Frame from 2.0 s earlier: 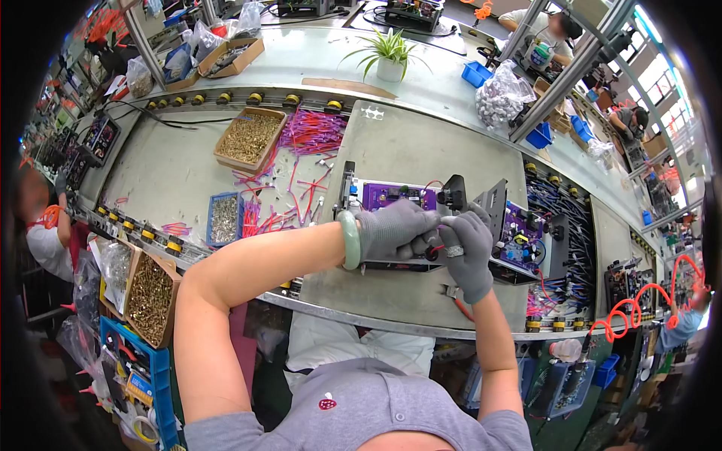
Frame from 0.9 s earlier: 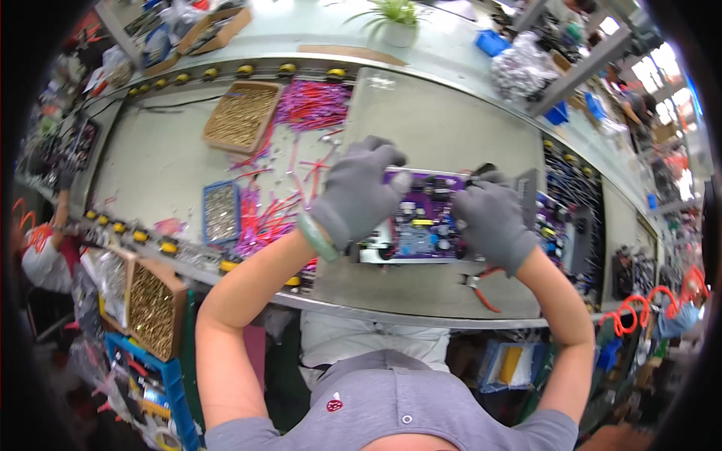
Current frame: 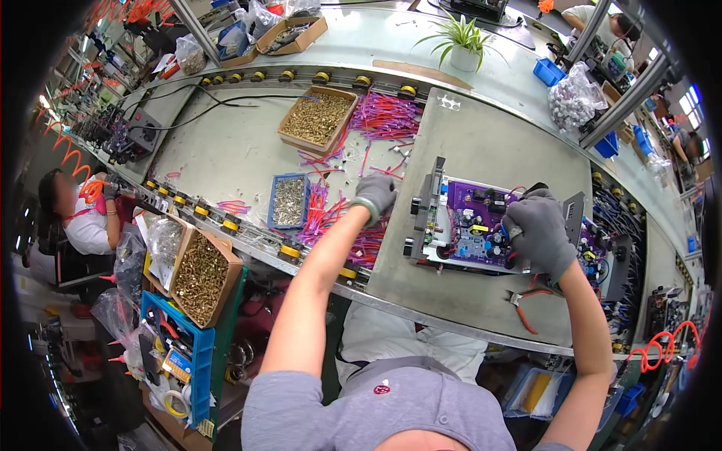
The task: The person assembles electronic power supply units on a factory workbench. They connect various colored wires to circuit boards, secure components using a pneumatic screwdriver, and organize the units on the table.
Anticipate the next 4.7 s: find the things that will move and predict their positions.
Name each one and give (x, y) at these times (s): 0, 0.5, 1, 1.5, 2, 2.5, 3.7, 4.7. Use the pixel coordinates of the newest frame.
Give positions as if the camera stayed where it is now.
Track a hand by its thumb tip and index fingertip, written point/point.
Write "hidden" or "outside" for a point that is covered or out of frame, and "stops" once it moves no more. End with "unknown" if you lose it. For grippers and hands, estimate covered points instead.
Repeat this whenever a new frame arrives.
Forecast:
power supply unit with purple circuit board: (483, 223) (483, 224) (482, 244) (482, 244) (482, 244) (482, 244) (481, 233) (482, 234)
short cable with white connectors: (389, 182) (373, 169) (483, 200) (501, 185) (494, 165) (506, 173) (472, 186) (442, 190)
left hand: (395, 191)/(388, 186) (370, 155)/(377, 154) (485, 204)/(488, 191) (494, 174)/(501, 169) (491, 159)/(502, 140) (507, 178)/(515, 166) (460, 207)/(453, 198) (448, 176)/(442, 175)
right hand: (508, 220)/(516, 224) (507, 211)/(510, 211) (485, 213)/(484, 203) (509, 217)/(507, 203) (477, 211)/(477, 203) (485, 210)/(490, 205) (512, 219)/(515, 206) (450, 193)/(450, 184)

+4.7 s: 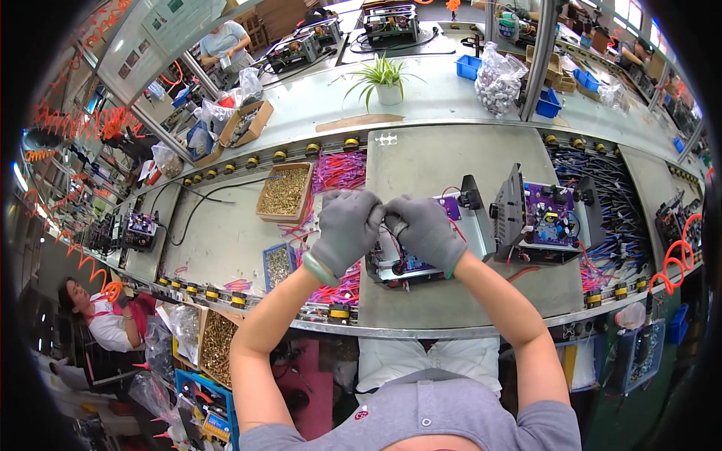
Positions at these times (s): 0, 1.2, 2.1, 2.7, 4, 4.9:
power supply unit with purple circuit board: (426, 240) (422, 241) (416, 240) (416, 273) (428, 239) (428, 239)
red wire with purple terminals: hidden hidden (310, 244) hidden (445, 205) (449, 203)
left hand: (381, 204)/(377, 205) (338, 209)/(347, 208) (311, 252)/(313, 251) (309, 228)/(309, 226) (427, 221)/(427, 217) (434, 222)/(432, 221)
right hand: (390, 217)/(389, 210) (416, 219)/(408, 200) (462, 213)/(454, 196) (368, 248)/(360, 233) (452, 218)/(452, 212) (454, 224)/(453, 217)

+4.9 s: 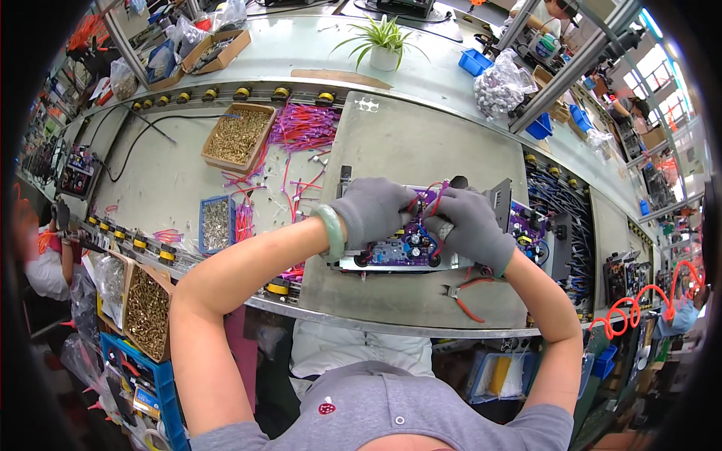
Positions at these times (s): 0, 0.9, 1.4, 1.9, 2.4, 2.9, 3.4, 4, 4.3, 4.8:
red wire with purple terminals: (431, 200) (425, 219) (418, 222) (427, 193) (431, 196) (432, 198) (462, 203) (448, 197) (448, 196) (454, 202)
left hand: (409, 216)/(405, 213) (406, 228)/(400, 222) (407, 226)/(396, 222) (414, 209)/(409, 202) (410, 219)/(411, 209) (404, 224)/(410, 212) (458, 220)/(452, 217) (435, 205)/(428, 203) (437, 204)/(432, 200) (435, 211)/(429, 207)
right hand: (431, 224)/(431, 216) (441, 232)/(437, 224) (429, 231)/(426, 226) (433, 202)/(431, 198) (429, 207)/(428, 202) (426, 209)/(426, 205) (466, 210)/(468, 200) (461, 211)/(467, 183) (463, 212)/(463, 187) (459, 213)/(460, 189)

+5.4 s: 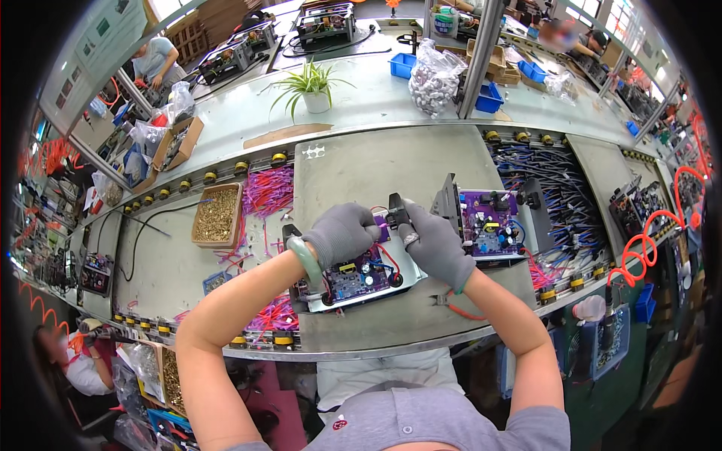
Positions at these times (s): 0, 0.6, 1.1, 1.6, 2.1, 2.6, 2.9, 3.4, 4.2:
power supply unit with purple circuit board: (355, 266) (352, 264) (350, 266) (359, 270) (264, 267) stops
power supply unit with purple circuit board: (491, 222) (491, 222) (491, 222) (491, 222) (461, 228) (402, 237) stops
red wire with purple terminals: (379, 221) (378, 222) (384, 225) (344, 233) (302, 242) (267, 249) stops
left hand: (375, 229)/(369, 228) (372, 229)/(369, 236) (377, 227)/(374, 231) (440, 212)/(429, 188) (431, 250)/(398, 224) (352, 261)/(327, 239) (357, 262)/(330, 248) (429, 305)/(430, 283) (433, 252)/(440, 274)
right hand: (405, 225)/(405, 203) (401, 231)/(405, 205) (403, 236)/(405, 209) (465, 221)/(480, 188) (511, 234)/(511, 214) (471, 278)/(475, 248) (441, 292)/(442, 282) (469, 299)/(475, 280) (436, 265)/(442, 260)

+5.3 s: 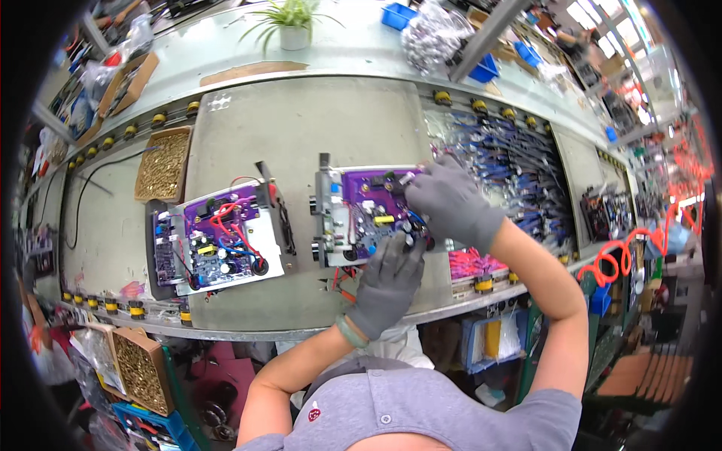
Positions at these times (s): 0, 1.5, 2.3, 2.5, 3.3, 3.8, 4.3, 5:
power supply unit with purple circuit board: (381, 213) (400, 214) (392, 215) (390, 214) (388, 215) (394, 213) (381, 206) (382, 209)
short cable with white connectors: hidden (360, 302) (354, 172) (351, 169) (363, 170) (344, 192) (329, 184) hidden
left hand: (414, 278)/(415, 258) (382, 319)/(386, 306) (357, 191)/(346, 186) (358, 185)/(350, 182) (358, 202)/(369, 136) (351, 184)/(340, 186) (320, 195)/(301, 172) (320, 200)/(307, 185)
right hand: (424, 207)/(421, 202) (400, 305)/(379, 292) (424, 216)/(423, 200) (423, 217)/(423, 201) (422, 216)/(424, 203) (346, 196)/(343, 180) (347, 185)/(344, 178) (349, 196)/(347, 187)

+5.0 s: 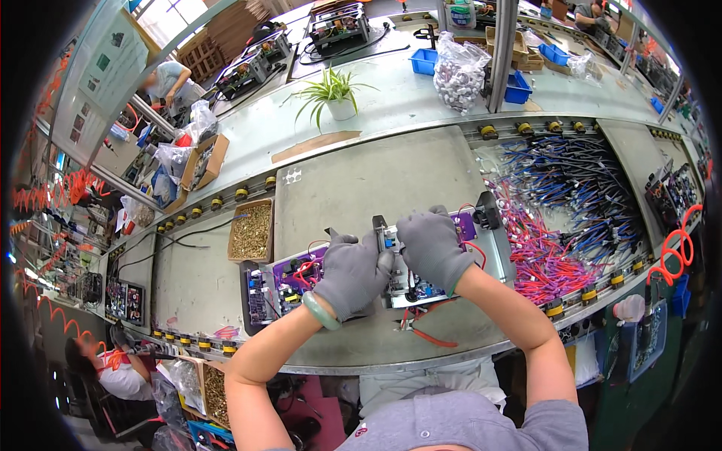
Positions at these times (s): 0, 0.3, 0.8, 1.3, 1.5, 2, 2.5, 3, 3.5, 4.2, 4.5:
power supply unit with purple circuit board: (440, 254) (441, 253) (442, 253) (443, 252) (443, 254) (447, 243) (463, 257) (463, 257) (469, 266) stops
red wire with purple terminals: hidden hidden hidden hidden hidden hidden hidden (543, 229) (533, 249) (526, 237) (479, 232)
left hand: (385, 253)/(374, 241) (388, 252)/(375, 240) (387, 253)/(379, 242) (388, 252)/(376, 241) (381, 251)/(372, 243) (392, 219)/(384, 219) (398, 245)/(394, 243) (403, 244)/(391, 241) (399, 253)/(394, 223) (537, 227)/(533, 228) (469, 234)/(469, 227)
right hand: (411, 246)/(408, 239) (413, 246)/(410, 239) (415, 242)/(414, 236) (404, 252)/(406, 242) (408, 256)/(401, 226) (479, 283)/(491, 254) (526, 266)/(526, 250) (546, 239)/(550, 221) (535, 251)/(536, 250) (542, 236)/(533, 228) (521, 261)/(523, 255)

